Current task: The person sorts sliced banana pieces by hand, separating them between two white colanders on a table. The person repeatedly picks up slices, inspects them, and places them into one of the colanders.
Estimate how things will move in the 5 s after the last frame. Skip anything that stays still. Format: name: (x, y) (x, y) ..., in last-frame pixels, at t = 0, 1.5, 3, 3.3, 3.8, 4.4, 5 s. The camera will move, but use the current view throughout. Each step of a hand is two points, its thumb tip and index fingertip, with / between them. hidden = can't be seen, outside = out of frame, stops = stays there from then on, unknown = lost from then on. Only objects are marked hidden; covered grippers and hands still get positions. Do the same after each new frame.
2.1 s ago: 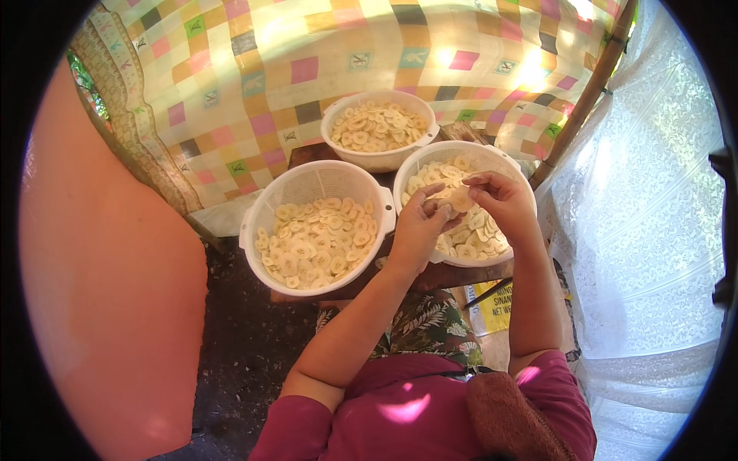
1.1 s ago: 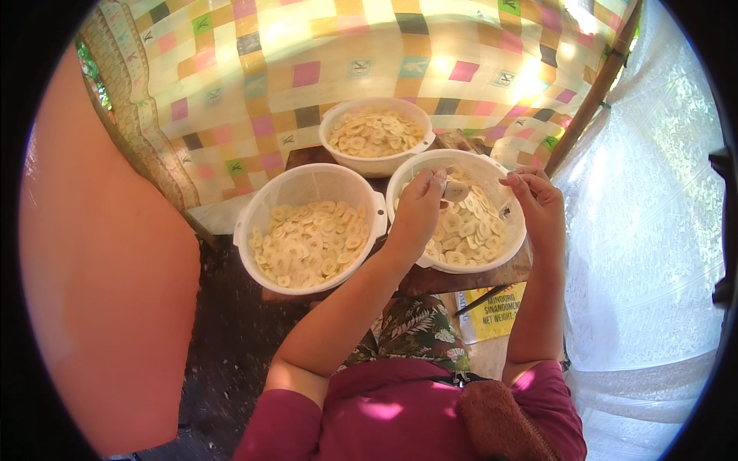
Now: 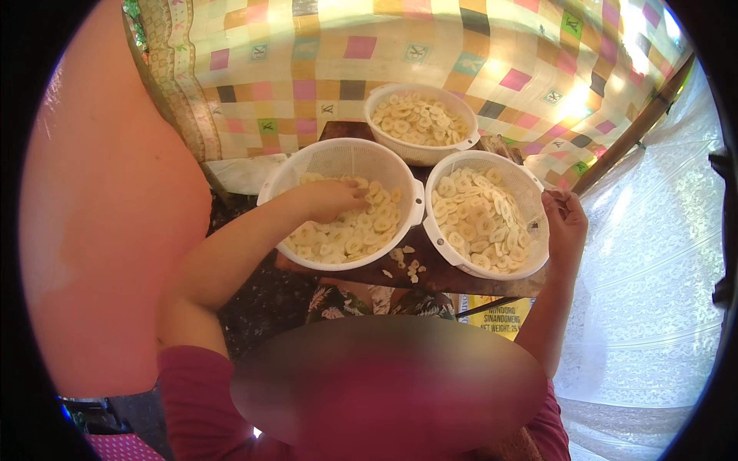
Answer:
handful of banana slices: hidden (393, 187) (452, 195) (452, 196) (449, 194) (450, 198) (452, 202)
left hand: (333, 212)/(367, 206) (386, 175)/(399, 160) (452, 180)/(459, 173) (455, 178)/(463, 174) (454, 180)/(461, 178) (446, 189)/(457, 170) (457, 197)/(459, 170)
right hand: (546, 195)/(546, 194) (439, 159)/(433, 147) (479, 186)/(481, 181) (473, 186)/(475, 174) (511, 159)/(514, 154) (486, 194)/(489, 185) (469, 203)/(466, 198)

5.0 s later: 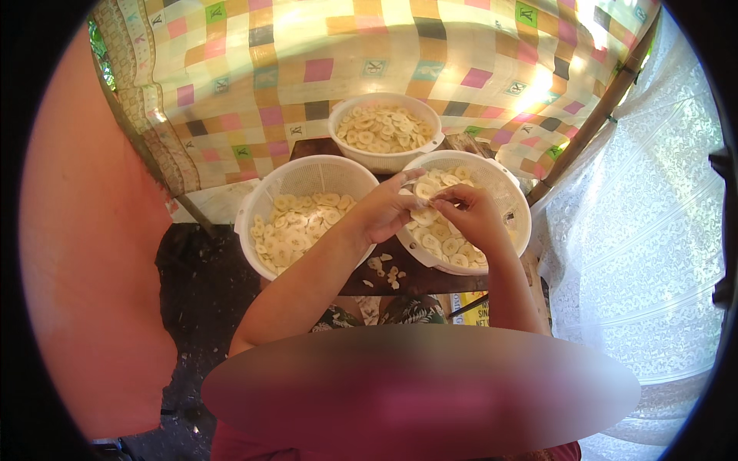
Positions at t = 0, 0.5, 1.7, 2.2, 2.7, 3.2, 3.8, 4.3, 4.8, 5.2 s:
left hand: (424, 200)/(425, 173) (423, 205)/(426, 174) (422, 189)/(428, 181) (416, 188)/(424, 181) (407, 193)/(414, 169) (409, 193)/(413, 165) (404, 178)/(417, 161) (406, 177)/(419, 161) (413, 191)/(419, 166) (411, 186)/(421, 163)
right hand: (437, 204)/(435, 199) (458, 183)/(456, 175) (467, 178)/(463, 171) (470, 170)/(473, 166) (435, 201)/(431, 191) (431, 204)/(430, 196) (421, 205)/(421, 193) (471, 169)/(474, 166) (449, 189)/(448, 179) (438, 209)/(440, 198)

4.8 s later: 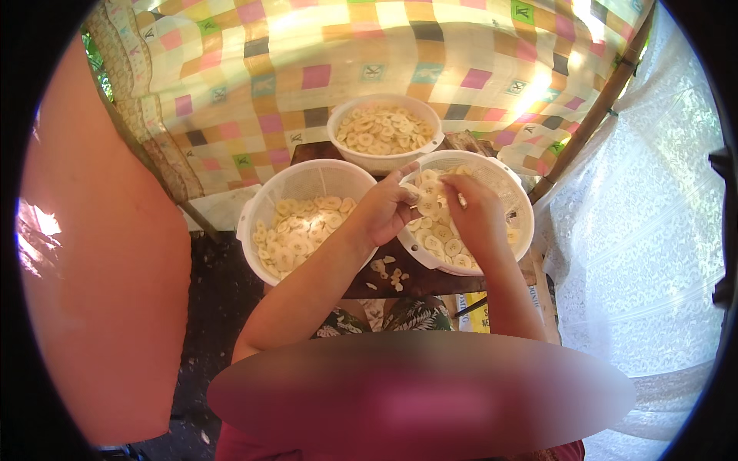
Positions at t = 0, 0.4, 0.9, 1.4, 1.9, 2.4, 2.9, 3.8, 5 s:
left hand: (413, 192)/(419, 166) (411, 187)/(420, 164) (413, 188)/(421, 165) (418, 192)/(426, 170) (426, 208)/(432, 175) (424, 200)/(433, 182) (429, 198)/(432, 183) (420, 186)/(420, 187) (403, 193)/(419, 170)
right hand: (449, 189)/(448, 180) (439, 210)/(440, 198) (462, 183)/(457, 180) (439, 212)/(435, 201) (445, 204)/(441, 197) (456, 193)/(459, 184) (443, 191)/(443, 185) (494, 168)/(493, 159) (424, 205)/(421, 199)

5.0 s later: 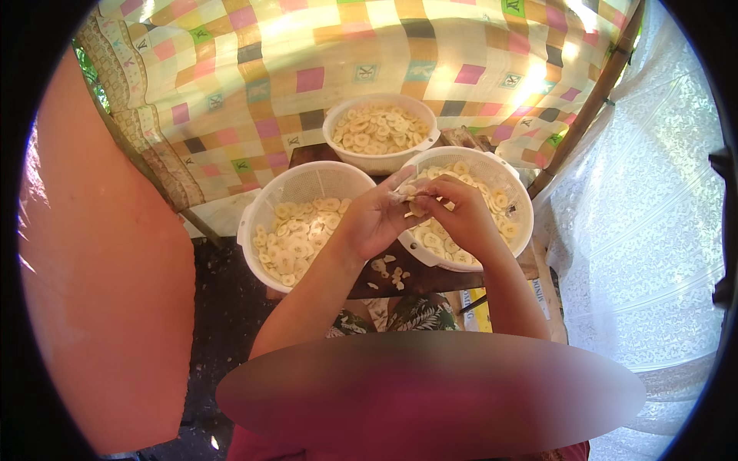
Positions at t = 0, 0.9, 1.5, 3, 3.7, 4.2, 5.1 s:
handful of banana slices: hidden hidden hidden hidden hidden (343, 209) (384, 183)
left hand: (399, 191)/(415, 168) (411, 219)/(420, 173) (413, 199)/(395, 170) (319, 237)/(341, 220) (334, 228)/(349, 223) (336, 216)/(346, 201) (396, 185)/(396, 175)
right hand: (422, 203)/(418, 197) (421, 198)/(421, 183) (426, 205)/(425, 195) (444, 190)/(443, 186) (439, 192)/(439, 189) (439, 192)/(440, 189) (413, 188)/(410, 175)

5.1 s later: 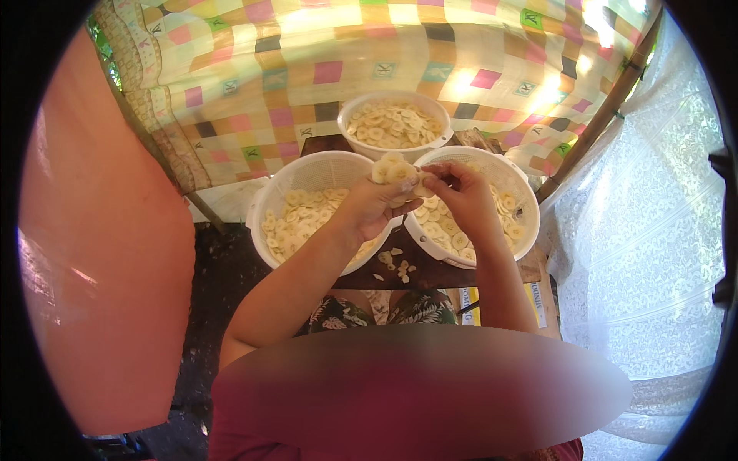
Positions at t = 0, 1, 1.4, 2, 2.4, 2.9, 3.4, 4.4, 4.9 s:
handful of banana slices: (398, 176) (416, 192) (428, 190) (430, 209) (429, 204) (422, 194) (423, 191) (417, 180) (417, 184)
left hand: (410, 178)/(410, 169) (417, 188)/(431, 188) (427, 183)/(437, 188) (436, 213)/(444, 203) (434, 203)/(439, 203) (428, 187)/(432, 188) (431, 197)/(438, 185) (415, 190)/(426, 169) (426, 191)/(434, 178)
right hand: (426, 182)/(424, 170) (436, 200)/(438, 184) (456, 190)/(454, 169) (442, 188)/(439, 184) (449, 183)/(453, 171) (471, 172)/(480, 161) (440, 186)/(440, 180) (474, 178)/(477, 169) (441, 193)/(440, 185)

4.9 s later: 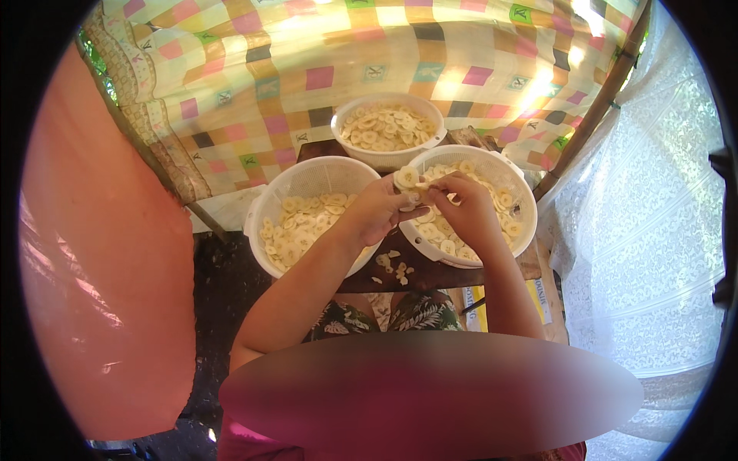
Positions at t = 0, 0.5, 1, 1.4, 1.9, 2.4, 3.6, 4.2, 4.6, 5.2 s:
handful of banana slices: (409, 186) (404, 183) (400, 183) (411, 189) (426, 203) (427, 202) (433, 202) hidden hidden hidden
left hand: (419, 193)/(427, 179) (416, 189)/(419, 180) (417, 195)/(418, 183) (425, 198)/(428, 185) (412, 186)/(436, 187) (416, 189)/(441, 193) (422, 210)/(438, 180) (447, 193)/(451, 167) (415, 191)/(425, 168) (332, 207)/(347, 205)
right hand: (434, 193)/(433, 186) (432, 203)/(433, 193) (455, 178)/(455, 171) (449, 187)/(447, 180) (441, 195)/(440, 187) (438, 188)/(435, 176) (449, 186)/(449, 181) (496, 163)/(493, 159) (504, 166)/(501, 164) (489, 179)/(488, 176)

